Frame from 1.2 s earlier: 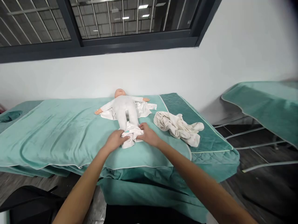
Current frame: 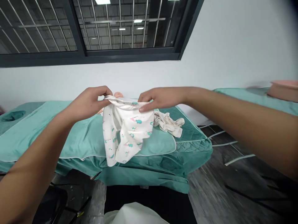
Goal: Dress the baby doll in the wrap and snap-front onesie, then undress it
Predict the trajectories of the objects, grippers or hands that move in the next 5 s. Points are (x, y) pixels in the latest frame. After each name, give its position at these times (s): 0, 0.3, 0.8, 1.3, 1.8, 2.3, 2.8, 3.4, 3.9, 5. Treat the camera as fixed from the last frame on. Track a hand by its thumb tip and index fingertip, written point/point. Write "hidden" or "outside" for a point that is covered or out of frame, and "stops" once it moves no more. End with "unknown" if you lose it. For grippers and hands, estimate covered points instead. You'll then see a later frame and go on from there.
white baby pants with teal print: (127, 126) (122, 128) (142, 127) (147, 133) (135, 139) (116, 123) (113, 124) stops
baby doll: (118, 97) (118, 97) (118, 97) (118, 97) (118, 97) (118, 97) (121, 103) (122, 101) (127, 102) (86, 104)
left hand: (112, 100)/(110, 101) (115, 120)/(111, 122) (118, 116)/(121, 120) unknown
right hand: (140, 106)/(146, 106) (141, 112)/(150, 113) (144, 100)/(151, 103) (165, 104)/(178, 103) unknown

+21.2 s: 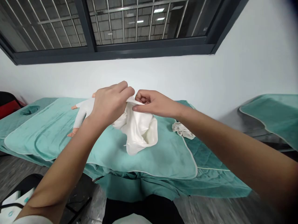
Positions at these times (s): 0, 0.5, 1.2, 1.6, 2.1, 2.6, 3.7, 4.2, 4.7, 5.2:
plain white baby wrap top: (140, 128) (140, 122) (136, 130) (134, 131) (134, 122) stops
left hand: (121, 97)/(129, 97) (117, 108)/(121, 106) (118, 116)/(114, 113) (129, 124)/(128, 121) (130, 114)/(127, 110) (130, 115)/(127, 112) (128, 127)/(128, 123) (193, 190)/(195, 192) outside (222, 223)/(208, 216)
right hand: (134, 109)/(142, 104) (170, 112)/(165, 111) (156, 116)/(154, 112) (136, 125)/(143, 120) (139, 115)/(142, 109) (139, 116)/(143, 113) (143, 127)/(143, 123) (145, 128)/(143, 124) stops

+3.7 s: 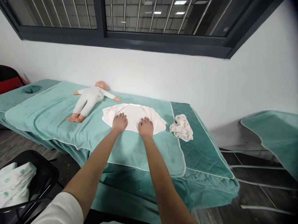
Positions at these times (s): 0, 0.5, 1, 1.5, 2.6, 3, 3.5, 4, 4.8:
left hand: (126, 120)/(127, 116) (177, 184)/(179, 187) (203, 223)/(187, 216) (198, 216)/(186, 209) (184, 197)/(186, 179) (186, 191)/(190, 178) (182, 180)/(185, 179) (183, 179)/(183, 179) (172, 150)/(181, 147)

